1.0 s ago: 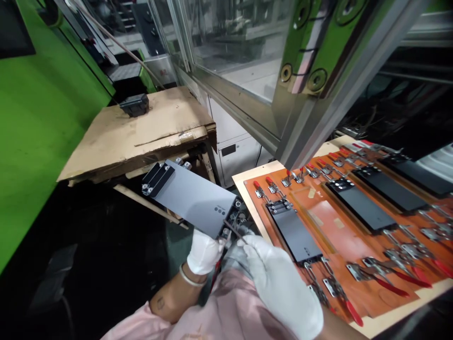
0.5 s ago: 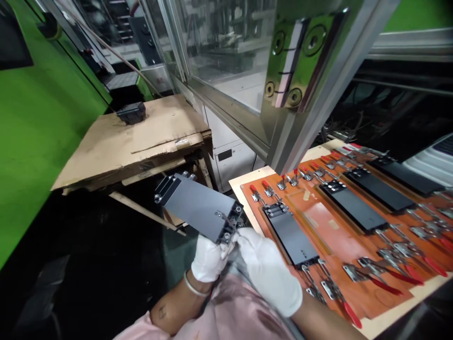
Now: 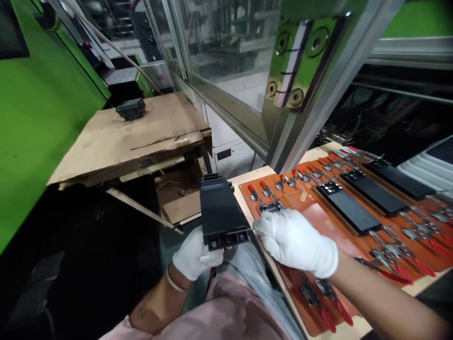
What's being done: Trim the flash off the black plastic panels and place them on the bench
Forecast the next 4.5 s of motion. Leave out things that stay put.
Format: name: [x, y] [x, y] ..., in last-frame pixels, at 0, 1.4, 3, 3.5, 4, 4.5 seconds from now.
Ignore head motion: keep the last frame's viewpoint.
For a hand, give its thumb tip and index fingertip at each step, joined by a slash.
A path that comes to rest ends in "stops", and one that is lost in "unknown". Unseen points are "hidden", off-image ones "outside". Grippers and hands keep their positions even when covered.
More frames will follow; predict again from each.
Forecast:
black plastic panel: [222, 213] [224, 216] hidden hidden hidden [191, 211]
thin metal trimming tool: [251, 229] [249, 238] [249, 252] [248, 241] [243, 227] [233, 228]
left hand: [220, 231]/[209, 247] [226, 239]/[213, 246] unknown
right hand: [263, 236]/[261, 239] [265, 247]/[252, 251] [268, 275]/[252, 261] [264, 265]/[245, 247] [254, 256]/[242, 238] [249, 252]/[238, 236]

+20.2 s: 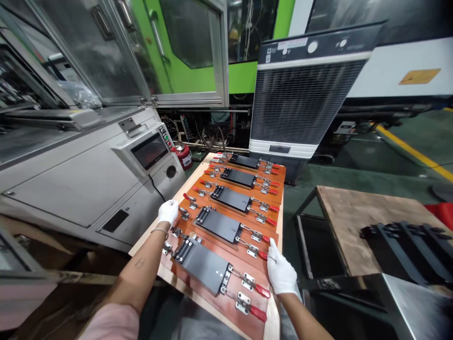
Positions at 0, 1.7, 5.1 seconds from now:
black plastic panel: [203, 265] [203, 265] [195, 278]
left hand: [180, 201]/[178, 203] [179, 219]/[174, 219] [182, 280]/[171, 299]
right hand: [271, 251]/[272, 243] [271, 251]/[271, 242] [255, 321]/[255, 324]

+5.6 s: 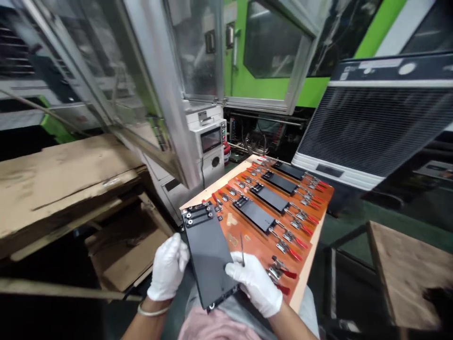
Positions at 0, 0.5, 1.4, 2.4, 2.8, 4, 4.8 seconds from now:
thin metal trimming tool: [242, 249] [220, 255] [182, 266] [188, 228] [194, 220] [176, 290] [181, 229]
black plastic panel: [210, 257] [175, 273] [177, 285] [181, 284] [180, 286] [180, 276] [186, 270]
left hand: [186, 233]/[187, 250] [163, 244]/[171, 254] [157, 246]/[167, 254] [169, 254]/[178, 265] [171, 253]/[180, 263] [167, 240]/[178, 246] [169, 244]/[176, 242]

